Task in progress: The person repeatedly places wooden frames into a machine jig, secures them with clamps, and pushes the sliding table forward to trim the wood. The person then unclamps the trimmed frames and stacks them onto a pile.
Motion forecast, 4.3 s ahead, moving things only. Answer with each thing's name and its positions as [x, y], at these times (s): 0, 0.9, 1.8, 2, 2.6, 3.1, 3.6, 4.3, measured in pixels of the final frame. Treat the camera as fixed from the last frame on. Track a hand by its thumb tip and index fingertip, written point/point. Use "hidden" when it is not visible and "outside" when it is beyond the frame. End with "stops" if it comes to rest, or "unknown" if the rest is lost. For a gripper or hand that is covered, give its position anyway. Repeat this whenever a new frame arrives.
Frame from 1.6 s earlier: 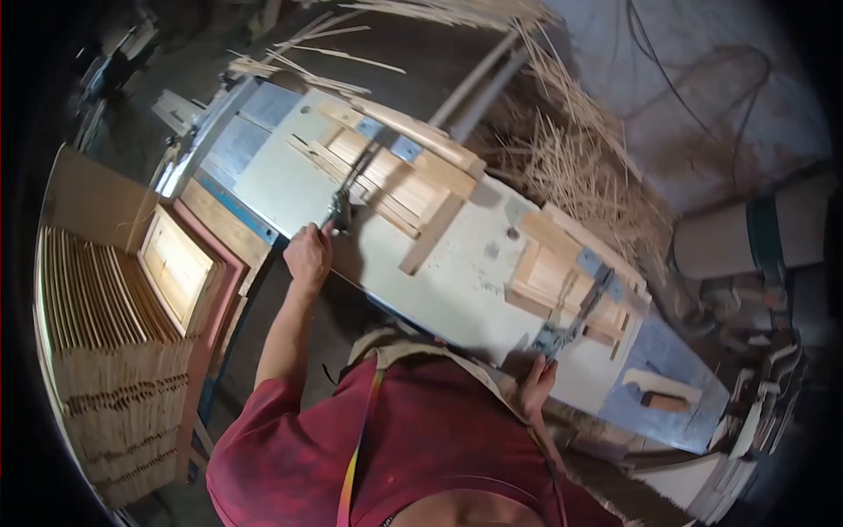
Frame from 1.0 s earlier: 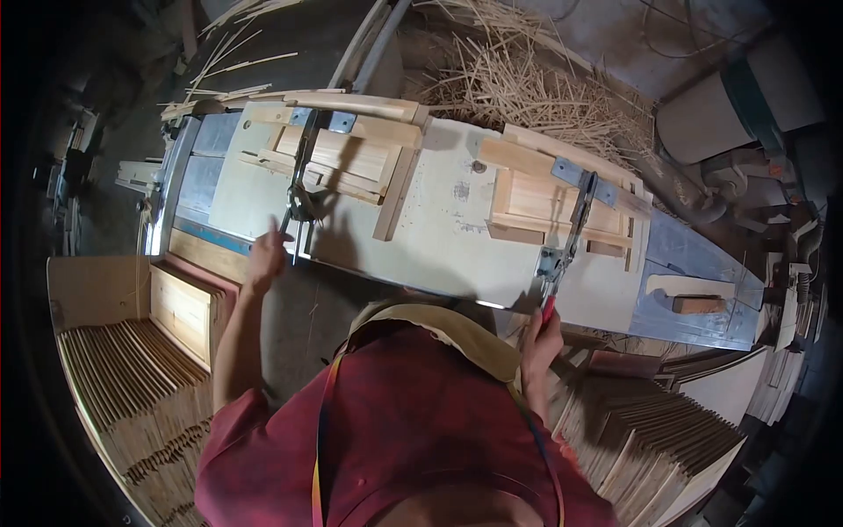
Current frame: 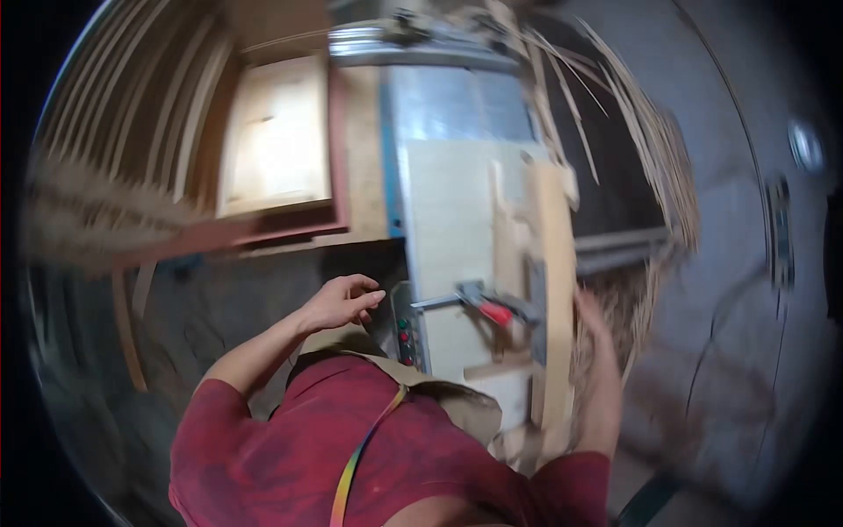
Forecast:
wooden panel frame: [519, 270] [449, 423] [267, 134] [263, 131] [287, 131] stops
wooden panel frame: [557, 464] [557, 464] [557, 464] [557, 464] [557, 464] [562, 463] [663, 504] [596, 277]
left hand: [383, 290]/[381, 285] [246, 370]/[173, 318] [246, 202]/[267, 221] [249, 196]/[270, 217] [523, 354]/[516, 350] [581, 433]/[588, 424] [681, 447]/[678, 436] [536, 297]/[527, 289]
right hand: [584, 290]/[588, 290] [563, 460]/[573, 444] [312, 139]/[335, 133] [306, 130]/[332, 117] [421, 403]/[432, 396] outside/[458, 525] [638, 515]/[634, 511] [619, 272]/[627, 263]

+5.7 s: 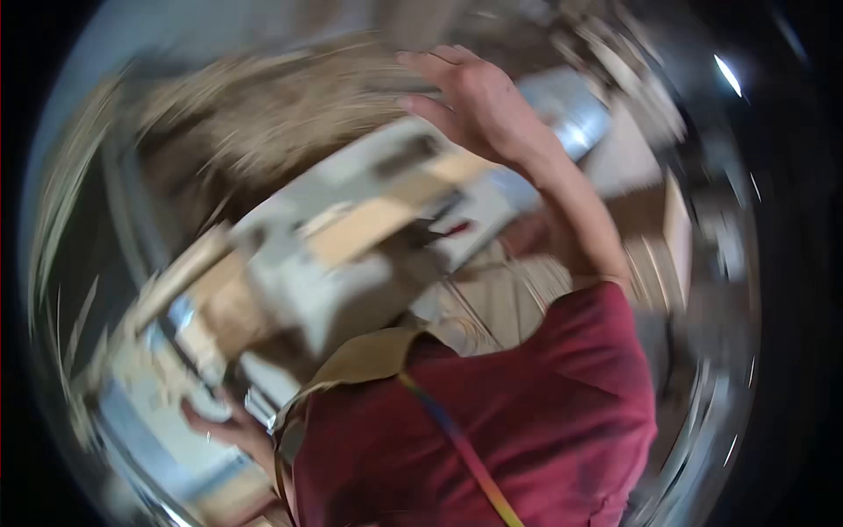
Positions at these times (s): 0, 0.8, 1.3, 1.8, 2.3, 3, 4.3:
wooden panel frame: hidden [627, 175] [303, 100] [361, 170] [377, 184] [371, 194] [371, 194]
red-handled toggle clamp with wooden bar: [191, 358] [219, 397] stops
red-handled toggle clamp with wooden bar: [424, 221] [424, 221] [427, 222] [419, 224] [391, 215] [410, 222] [410, 222]
sliding saw table with jig: [310, 283] [310, 283] [310, 283] [310, 283] [310, 283] [300, 303] [313, 293]
left hand: [224, 385]/[192, 396] [473, 81]/[484, 89] [256, 103]/[246, 104] [360, 155]/[347, 153] [354, 133]/[347, 135] [270, 413]/[286, 410] [332, 379]/[326, 375]
right hand: [427, 107]/[425, 68] [600, 244]/[617, 222] [465, 223]/[472, 215] [473, 238]/[485, 239] [461, 277]/[470, 276] [462, 165]/[483, 169] [451, 179]/[446, 174]

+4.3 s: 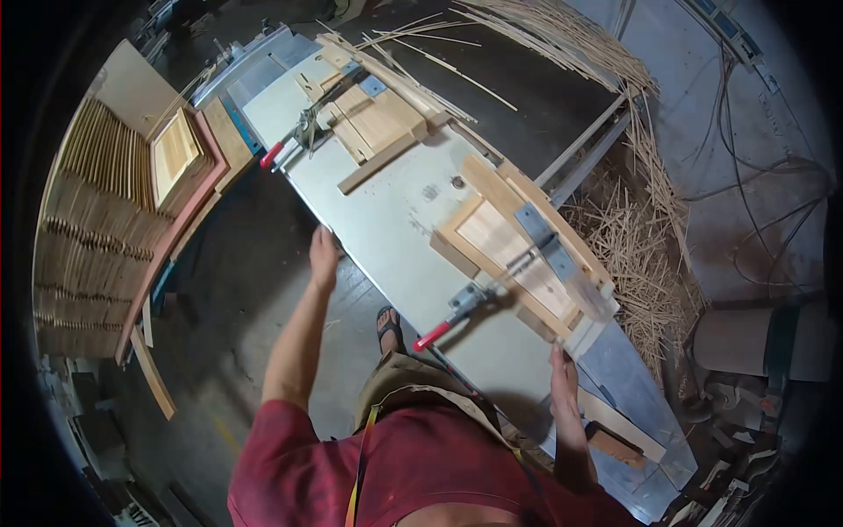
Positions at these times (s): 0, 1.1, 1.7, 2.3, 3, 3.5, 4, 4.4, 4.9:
red-handled toggle clamp with wooden bar: [319, 112] [319, 112] [319, 112] [319, 112] [319, 112] [319, 112] [319, 112] [340, 105] [338, 100]
red-handled toggle clamp with wooden bar: [498, 283] [498, 283] [498, 283] [498, 283] [498, 283] [498, 283] [498, 283] [518, 298] [508, 295]
sliding saw table with jig: [421, 217] [491, 307] [507, 299] [505, 290] [542, 328] [502, 325] [425, 231] stops
left hand: [333, 227]/[339, 228] [472, 349]/[445, 361] [444, 311]/[422, 316] [434, 292]/[413, 298] [467, 339]/[453, 333] [521, 400]/[499, 405] [335, 254]/[328, 259] [313, 137]/[301, 147] [308, 130]/[298, 140]
right hand: [564, 348]/[569, 349] [646, 485]/[643, 485] [632, 496]/[629, 500] [630, 505]/[617, 504] [647, 512]/[634, 514] [664, 503]/[662, 504] [549, 397]/[551, 387] [471, 328]/[473, 332] [464, 323]/[470, 329]

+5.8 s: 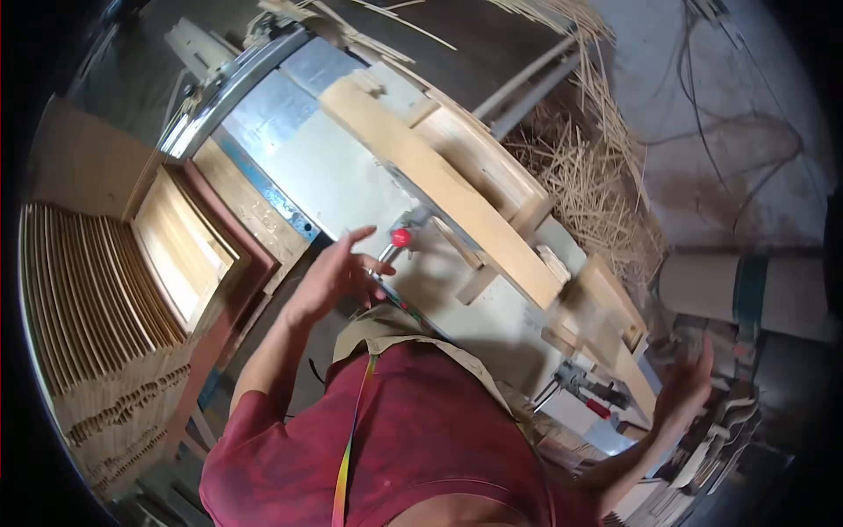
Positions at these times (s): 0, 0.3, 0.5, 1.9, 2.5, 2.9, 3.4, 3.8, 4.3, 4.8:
wooden panel frame: [477, 171] [477, 171] [450, 183] [163, 269] [176, 250] stops
wooden panel frame: [603, 310] [603, 310] [603, 310] [603, 310] [603, 310] [606, 312] [738, 269] [526, 129] [457, 169] [459, 188]
left hand: [352, 232]/[382, 230] [331, 295]/[333, 285] [302, 340]/[302, 333] [195, 310]/[219, 312] [679, 205]/[672, 188] [610, 277]/[612, 266] [724, 207]/[712, 198] [400, 187]/[389, 181] [407, 242]/[402, 234] [381, 274]/[367, 268]
right hand: [682, 348]/[698, 332] [538, 162]/[545, 152] [515, 166]/[522, 155] [199, 240]/[204, 217] [503, 402]/[509, 385] [624, 453]/[626, 447] [745, 283]/[739, 276] [571, 125]/[576, 107] [490, 150]/[491, 136] [498, 151]/[491, 141]

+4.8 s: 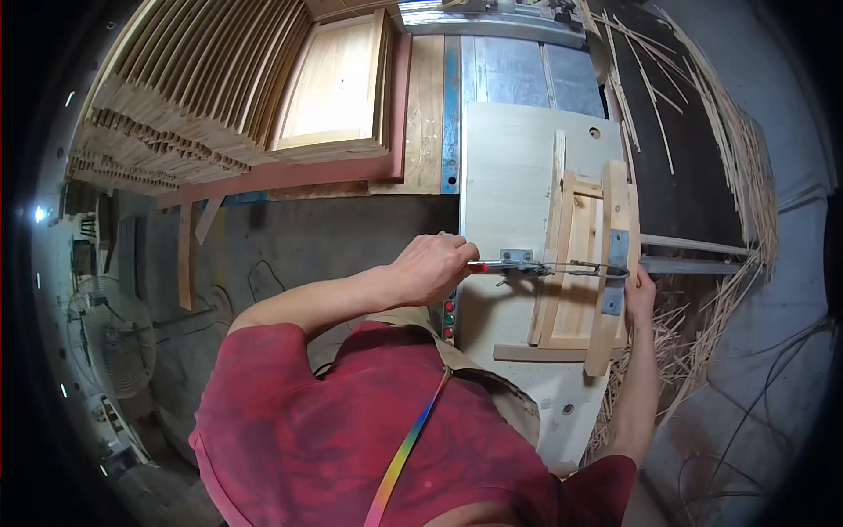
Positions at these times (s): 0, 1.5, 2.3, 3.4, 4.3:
red-handled toggle clamp with wooden bar: [547, 267] [566, 259] [568, 252] [568, 251] [571, 256]
left hand: [481, 274]/[476, 258] [513, 292]/[495, 267] [513, 290]/[498, 258] [511, 282]/[495, 253] [511, 290]/[495, 258]
right hand: [633, 275]/[636, 262] outside outside outside outside

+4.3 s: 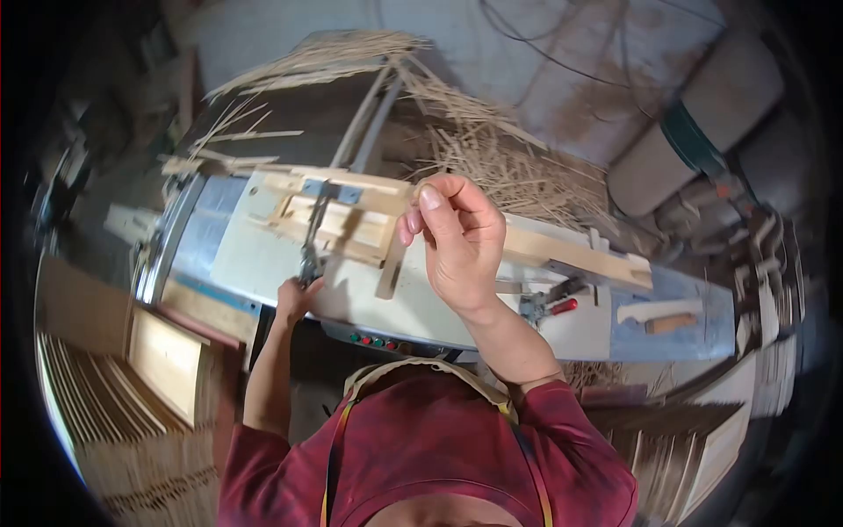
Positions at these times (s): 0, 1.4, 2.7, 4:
wooden panel frame: [718, 455] [710, 465] [530, 189] [537, 237]
red-handled toggle clamp with wooden bar: [315, 231] [323, 255] [323, 255] hidden
left hand: [330, 281]/[311, 292] [474, 200]/[477, 184] [519, 173]/[518, 170] [543, 221]/[535, 218]
right hand: [436, 195]/[425, 199] [693, 465]/[712, 453] [657, 290]/[640, 279] [592, 298]/[595, 306]

